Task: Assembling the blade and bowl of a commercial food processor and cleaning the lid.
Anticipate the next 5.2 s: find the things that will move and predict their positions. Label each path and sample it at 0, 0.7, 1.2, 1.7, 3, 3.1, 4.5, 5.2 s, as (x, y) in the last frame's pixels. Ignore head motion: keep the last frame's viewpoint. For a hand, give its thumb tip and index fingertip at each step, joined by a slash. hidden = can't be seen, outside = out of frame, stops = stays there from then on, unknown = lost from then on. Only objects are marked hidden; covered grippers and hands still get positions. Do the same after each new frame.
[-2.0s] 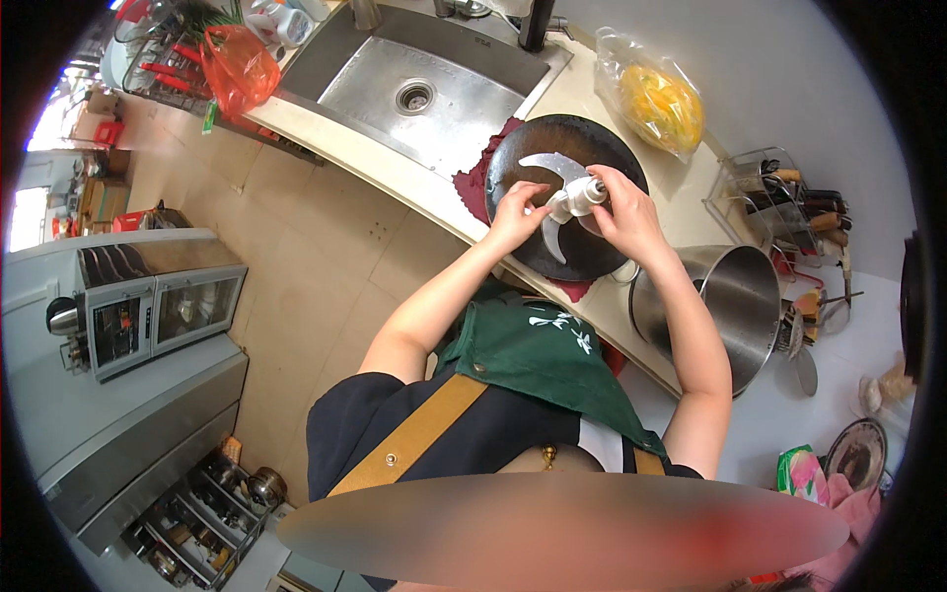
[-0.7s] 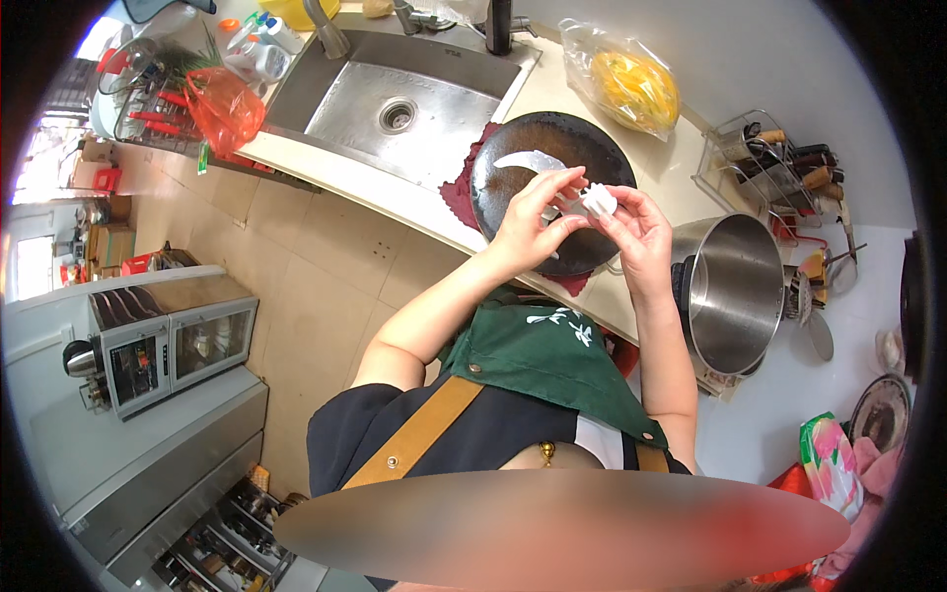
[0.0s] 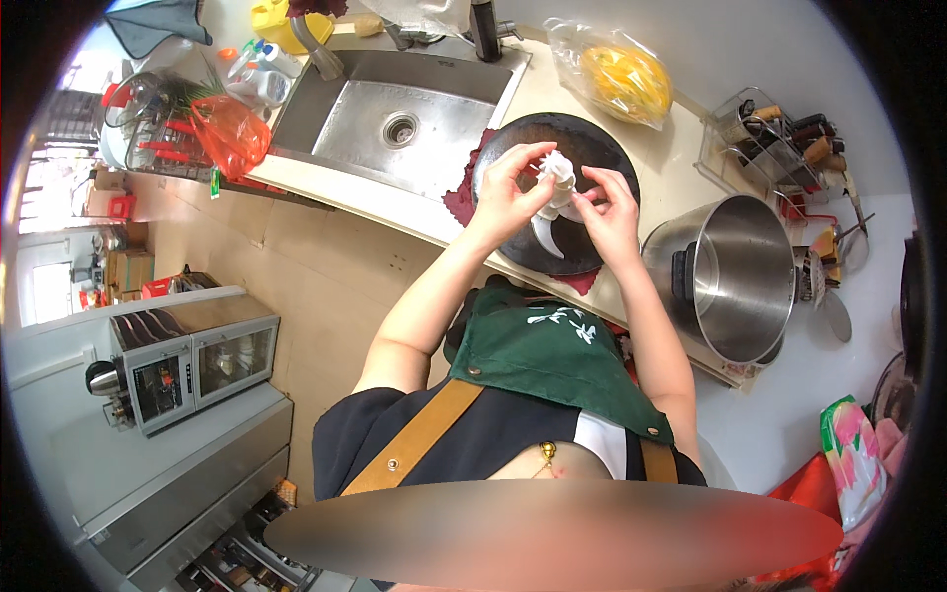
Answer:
white-shafted food processor blade assembly: (558, 203) (556, 192) (556, 185) (556, 185) (556, 185) (556, 185) (558, 188) (501, 147)
small white plastic coupler cap: (556, 167) (554, 142) (540, 143) (726, 246) hidden hidden (688, 271) (688, 271)
left hand: (551, 179)/(552, 150) (549, 156)/(550, 133) (526, 148)/(542, 140) (621, 240)/(632, 215) (519, 243)/(523, 231) (518, 243)/(521, 230) (567, 188)/(566, 162) (450, 103)/(457, 100)
right hand: (578, 197)/(585, 172) (563, 189)/(569, 170) (572, 194)/(587, 163) (721, 268)/(730, 239) (690, 282)/(689, 263) (689, 283)/(691, 265) (737, 311)/(747, 297) (737, 320)/(748, 313)

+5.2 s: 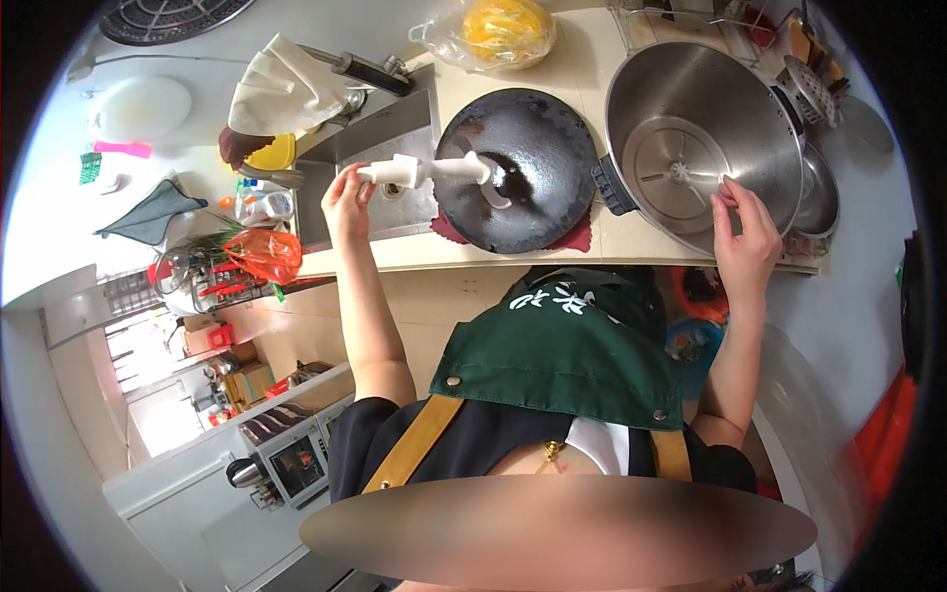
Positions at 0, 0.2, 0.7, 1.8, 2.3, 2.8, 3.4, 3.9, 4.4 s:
white-shafted food processor blade assembly: (426, 170) (377, 161) (343, 147) (687, 148) (689, 163) stops
left hand: (352, 173)/(358, 165) (294, 190)/(304, 175) (218, 175)/(233, 148) (704, 109)/(696, 97) (707, 147)/(708, 131) (711, 146)/(709, 130) (690, 125)/(693, 79) (530, 166)/(524, 154) (528, 198)/(524, 190)
right hand: (721, 200)/(730, 184) (723, 200)/(731, 185) (758, 209)/(773, 196) (764, 326)/(775, 316) (758, 328)/(768, 318) (737, 313)/(747, 300) (757, 304)/(767, 293) (787, 243)/(785, 239) (772, 214)/(762, 216)

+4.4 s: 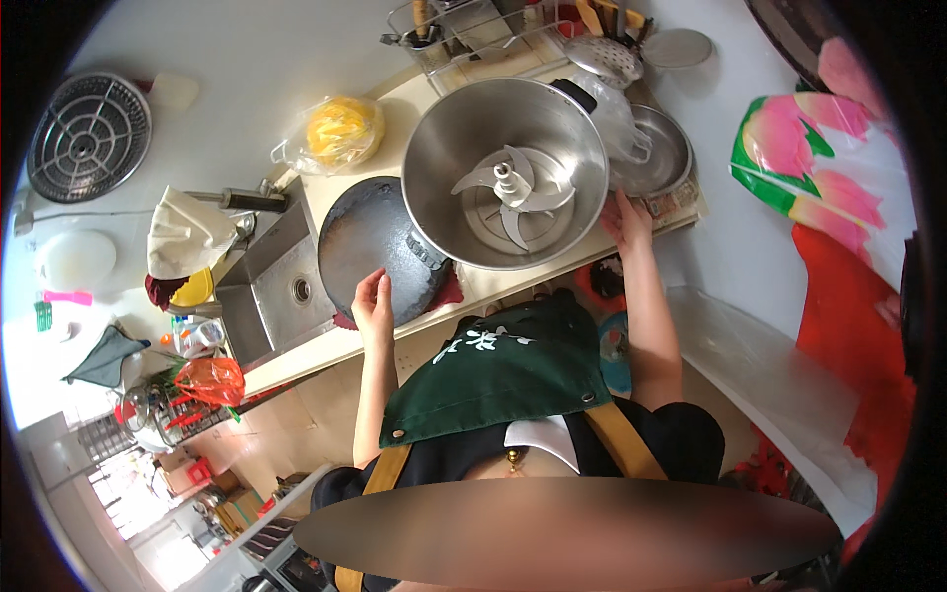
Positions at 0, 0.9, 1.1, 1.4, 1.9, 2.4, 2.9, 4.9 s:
stainless steel processor bowl with black handles: (505, 175) (503, 176) (500, 188) (475, 288) (396, 490) (431, 531) (537, 564) outside
left hand: (384, 277)/(382, 271) (442, 246)/(440, 254) (441, 258)/(438, 264) (422, 361)/(420, 348) (408, 516)/(410, 508) (471, 541)/(471, 540) (556, 552)/(563, 545) outside
right hand: (618, 192)/(613, 197) (582, 118)/(577, 99) (588, 125)/(583, 99) (586, 210)/(578, 153) (393, 458)/(368, 431) (387, 432)/(367, 414) (381, 475)/(369, 474) (444, 579)/(441, 576)

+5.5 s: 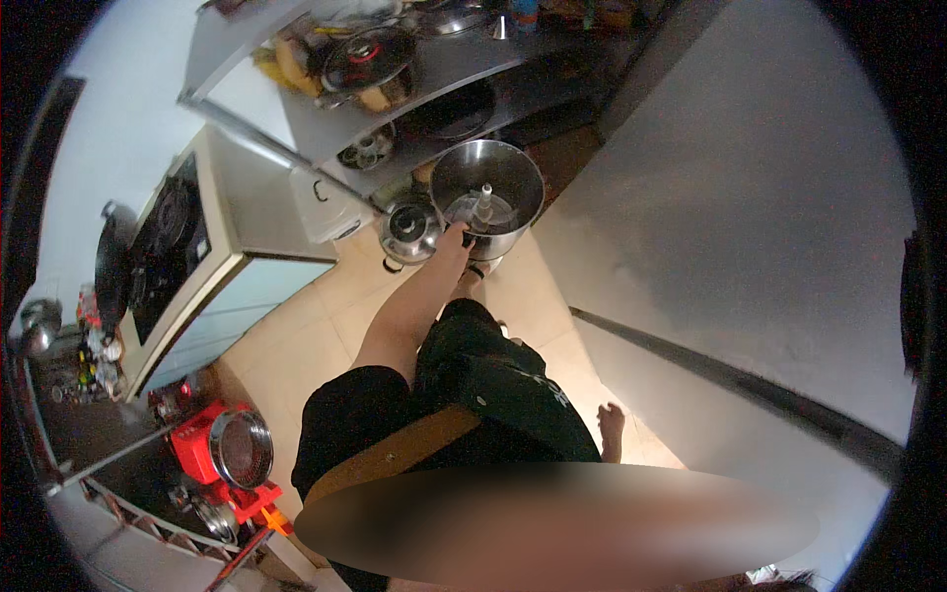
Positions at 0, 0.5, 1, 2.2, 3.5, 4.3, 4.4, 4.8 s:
stainless steel processor bowl with black handles: (487, 195) (543, 106) (549, 86) (534, 77) hidden hidden hidden hidden
left hand: (464, 227)/(459, 225) (521, 134)/(517, 136) (518, 103)/(511, 106) (468, 227)/(466, 237) (661, 512)/(660, 507) (726, 508)/(724, 503) (743, 500)/(741, 495) (780, 449)/(776, 447)
right hand: (599, 410)/(605, 407) (540, 414)/(544, 418) (520, 404)/(528, 411) (522, 428)/(527, 429) (490, 549)/(486, 546) (694, 561)/(692, 561) (698, 550)/(695, 551) (743, 523)/(740, 522)

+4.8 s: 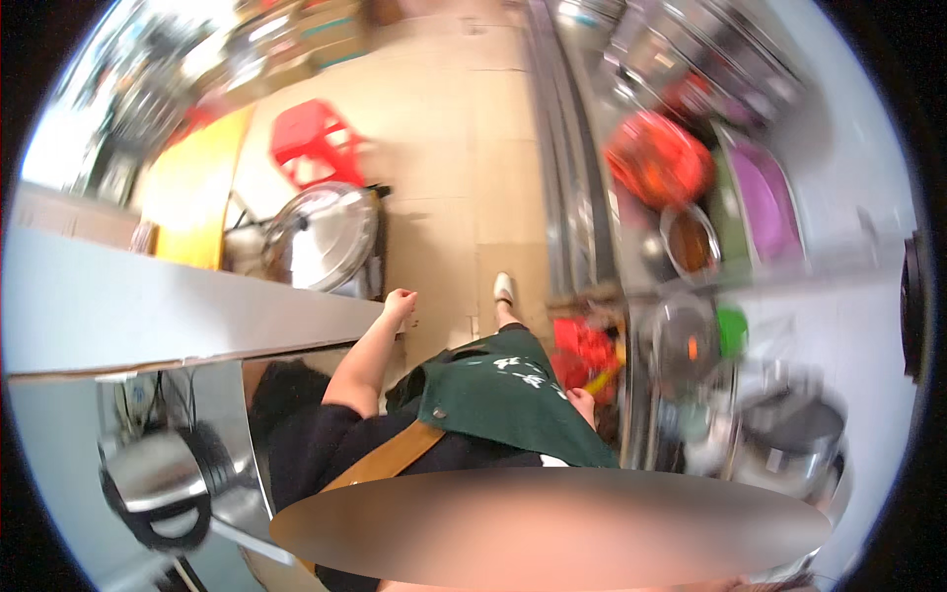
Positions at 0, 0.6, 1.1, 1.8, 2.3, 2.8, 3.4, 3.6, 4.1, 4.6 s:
clear round plastic lid: hidden hidden hidden (141, 231) (141, 231) (141, 231) (141, 231) (141, 231) (146, 239) (136, 200)
left hand: (416, 296)/(414, 300) (400, 285)/(403, 291) (330, 103)/(331, 111) (341, 95)/(345, 99) (256, 82)/(260, 86) (267, 96)/(270, 93) (195, 127)/(199, 129) (213, 107)/(214, 106) (211, 83)/(210, 82) (233, 59)/(233, 60)
right hand: (566, 391)/(570, 389) (483, 98)/(484, 94) (514, 90)/(516, 93) (370, 11)/(372, 12) (330, 12)/(332, 12) (230, 61)/(232, 59) (149, 169)/(152, 172) (146, 199)/(151, 201) (154, 224)/(157, 227) (144, 188)/(147, 192)

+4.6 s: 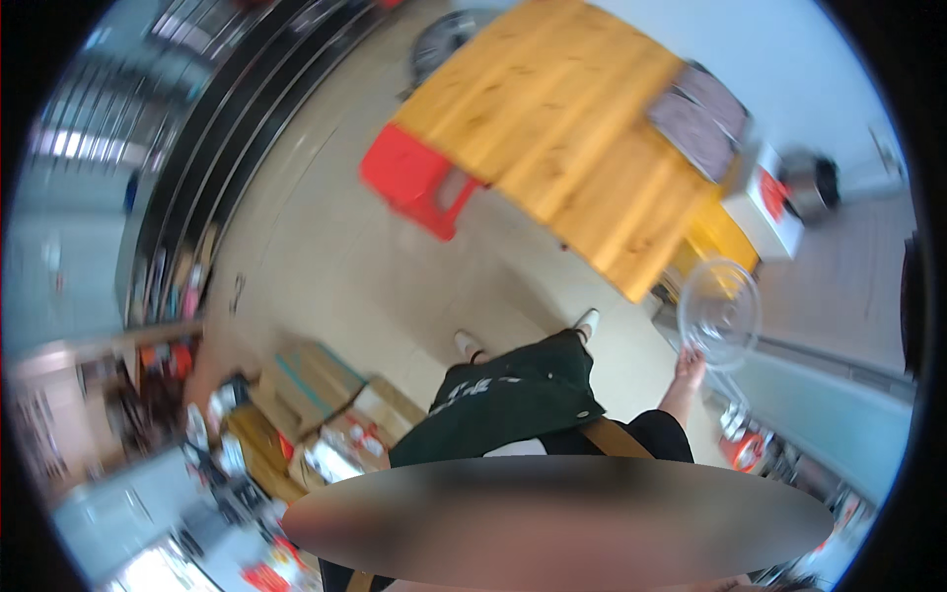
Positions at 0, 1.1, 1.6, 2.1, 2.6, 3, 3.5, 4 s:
clear round plastic lid: (719, 314) (337, 46) (352, 5) outside outside outside outside outside
left hand: (395, 433)/(398, 437) (270, 338)/(274, 342) (207, 137)/(208, 141) (282, 47)/(283, 51) outside outside outside outside
right hand: (696, 346)/(694, 342) (343, 73)/(344, 73) (352, 32)/(360, 28) outside outside outside outside outside

